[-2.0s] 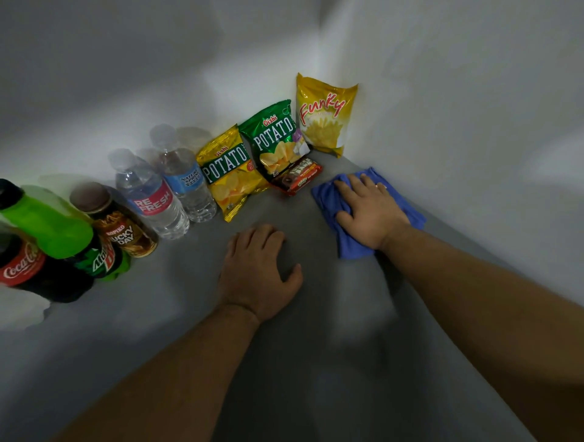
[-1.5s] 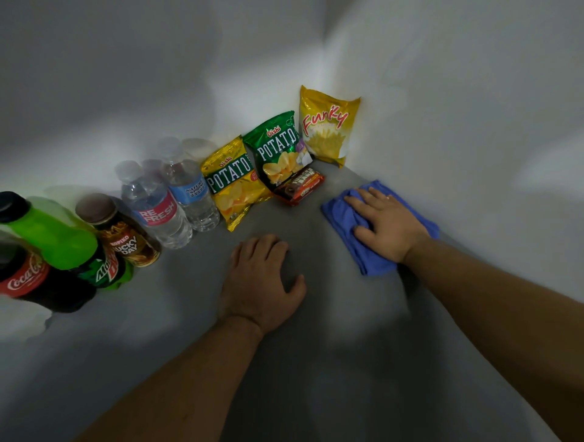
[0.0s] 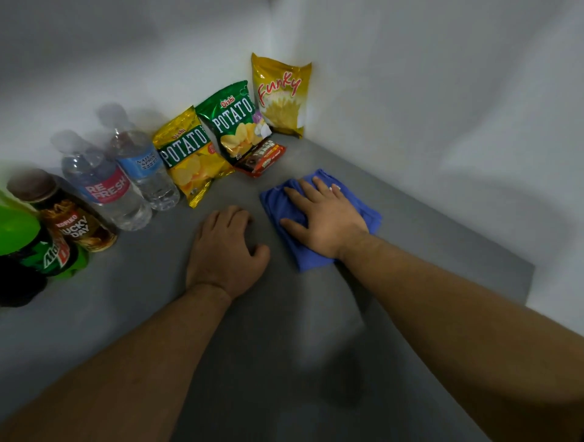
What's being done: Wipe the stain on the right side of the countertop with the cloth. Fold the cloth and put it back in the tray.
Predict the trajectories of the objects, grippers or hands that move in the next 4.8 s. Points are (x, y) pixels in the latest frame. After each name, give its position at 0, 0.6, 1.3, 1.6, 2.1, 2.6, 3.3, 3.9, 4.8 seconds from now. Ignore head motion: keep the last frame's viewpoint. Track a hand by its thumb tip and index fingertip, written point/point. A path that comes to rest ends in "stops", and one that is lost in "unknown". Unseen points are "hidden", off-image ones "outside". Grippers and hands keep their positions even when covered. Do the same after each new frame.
blue cloth: (319, 219) (395, 227) (477, 278) (462, 361) outside outside outside outside outside
left hand: (260, 246)/(247, 223) (268, 249)/(250, 229) (377, 364)/(371, 332) (399, 361)/(394, 340) outside/(322, 420) outside outside outside outside
right hand: (284, 218)/(289, 187) (370, 218)/(372, 192) (450, 270)/(451, 236) (426, 368)/(410, 307) outside outside outside outside outside

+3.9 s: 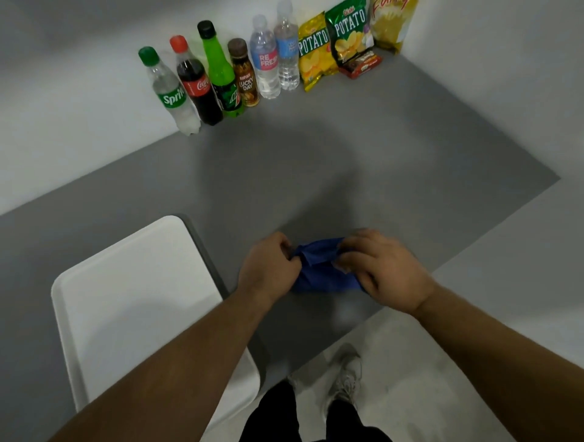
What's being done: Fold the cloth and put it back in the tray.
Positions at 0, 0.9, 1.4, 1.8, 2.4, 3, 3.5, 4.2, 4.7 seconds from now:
blue cloth: (327, 266) (249, 203) (283, 133) (347, 99) (399, 90) (311, 163) (369, 181) (352, 263) (454, 197)
left hand: (297, 255)/(292, 251) (213, 193)/(215, 188) (248, 169)/(237, 156) (262, 163)/(245, 153) (258, 169)/(242, 156) (259, 166)/(243, 154) (310, 191)/(299, 177) (330, 204)/(317, 191) (381, 211)/(369, 195)
right hand: (354, 262)/(343, 259) (229, 221)/(224, 187) (278, 140)/(271, 118) (346, 100)/(342, 82) (399, 89)/(400, 72) (307, 178)/(300, 158) (369, 192)/(365, 171) (343, 281)/(332, 249) (454, 207)/(446, 183)

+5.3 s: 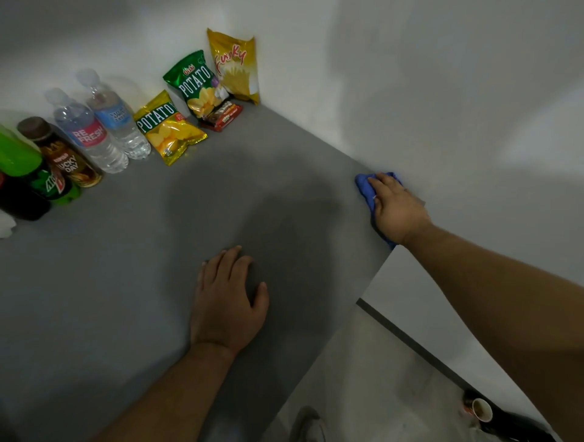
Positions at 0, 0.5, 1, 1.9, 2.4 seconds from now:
blue cloth: (381, 202) (282, 300) (208, 406) outside outside
left hand: (261, 287)/(247, 266) (231, 329)/(230, 308) (171, 420)/(177, 392) outside outside
right hand: (377, 200)/(374, 180) (284, 320)/(266, 286) (209, 422)/(181, 387) outside outside

